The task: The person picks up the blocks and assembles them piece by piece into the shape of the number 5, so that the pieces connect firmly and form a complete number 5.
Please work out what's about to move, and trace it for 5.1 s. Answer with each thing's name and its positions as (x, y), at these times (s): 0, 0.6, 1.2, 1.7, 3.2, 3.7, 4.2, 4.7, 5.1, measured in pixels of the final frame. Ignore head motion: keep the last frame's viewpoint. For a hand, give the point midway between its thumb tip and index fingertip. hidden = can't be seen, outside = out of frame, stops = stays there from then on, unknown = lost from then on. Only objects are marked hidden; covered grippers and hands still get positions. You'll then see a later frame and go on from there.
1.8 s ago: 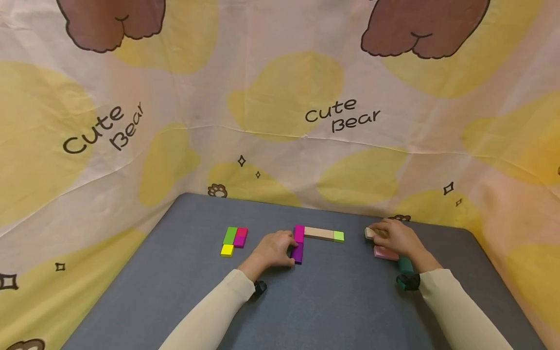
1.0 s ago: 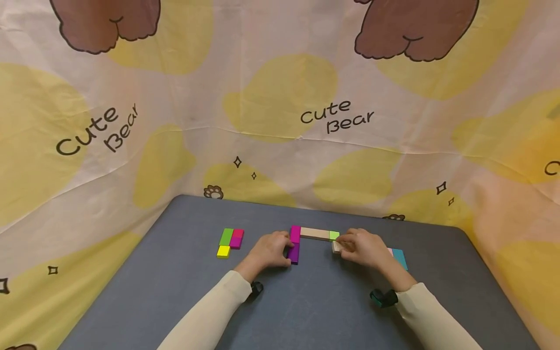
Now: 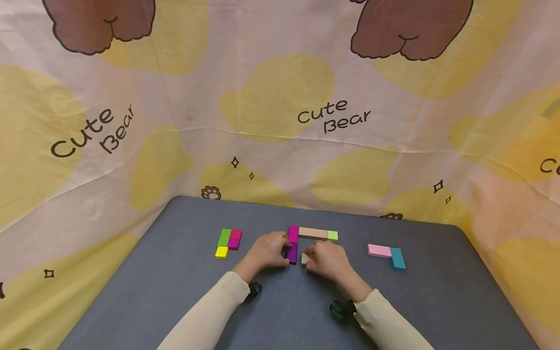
right hand: (304, 260) (301, 260) (300, 260) (300, 259) (300, 262) (307, 261) (320, 256) (342, 254) (356, 252)

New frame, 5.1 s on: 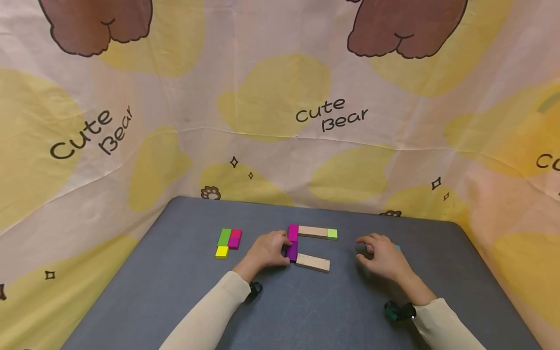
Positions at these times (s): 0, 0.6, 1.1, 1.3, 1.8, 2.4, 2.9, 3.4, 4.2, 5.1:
light pink block: (377, 248) (375, 247) (374, 247) (374, 247) (373, 246) (367, 247) (361, 251) (355, 259) (342, 270) (341, 276)
right hand: (355, 249) (366, 247) (367, 247) (368, 247) (366, 247) (361, 247) (355, 252) (348, 261) (335, 270) (334, 275)

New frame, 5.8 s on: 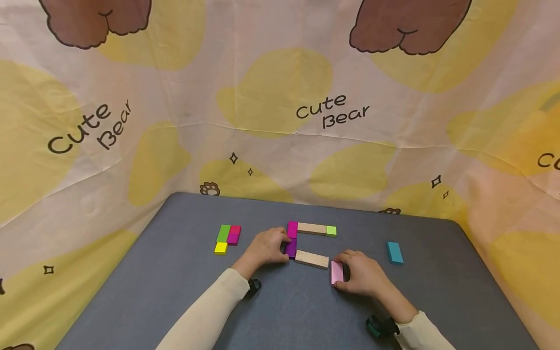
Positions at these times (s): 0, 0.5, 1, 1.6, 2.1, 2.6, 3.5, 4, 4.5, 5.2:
right hand: (331, 274) (329, 275) (327, 276) (326, 275) (332, 267) (345, 263) (377, 252) (384, 252) stops

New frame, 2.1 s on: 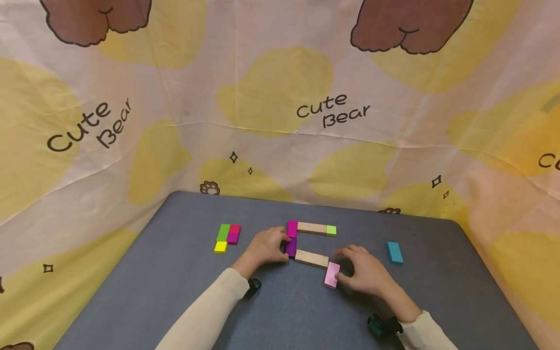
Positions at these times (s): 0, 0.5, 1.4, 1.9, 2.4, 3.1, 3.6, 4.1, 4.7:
blue block: (395, 253) (395, 253) (395, 253) (395, 253) (394, 253) (393, 254) (383, 258) (368, 262) (352, 274)
right hand: (332, 267) (345, 262) (377, 252) (384, 252) (387, 253) (386, 254) (377, 258) (363, 262) (345, 273)

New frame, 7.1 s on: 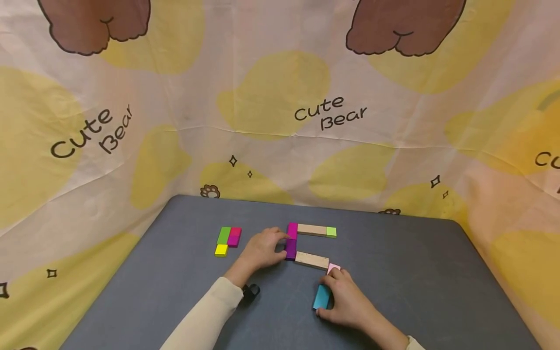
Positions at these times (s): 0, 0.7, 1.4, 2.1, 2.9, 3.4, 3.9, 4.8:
green rectangular block: (224, 235) (224, 235) (224, 235) (220, 233) (218, 228) (233, 242) (256, 266) (293, 301)
left hand: (284, 246) (233, 232) (222, 231) (220, 232) (218, 226) (234, 243) (256, 268) (295, 303)

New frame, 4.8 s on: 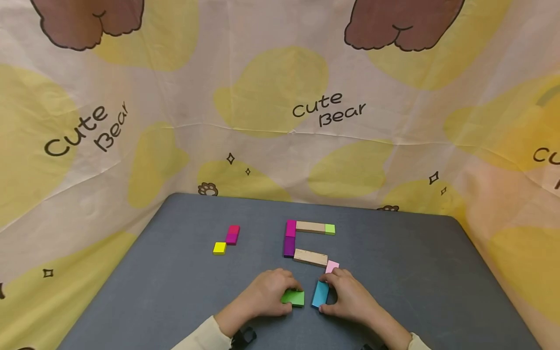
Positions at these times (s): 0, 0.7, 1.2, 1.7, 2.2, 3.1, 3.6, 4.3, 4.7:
left hand: (294, 300) (301, 306) (302, 306) (292, 290) (269, 270) (232, 246) (221, 246) stops

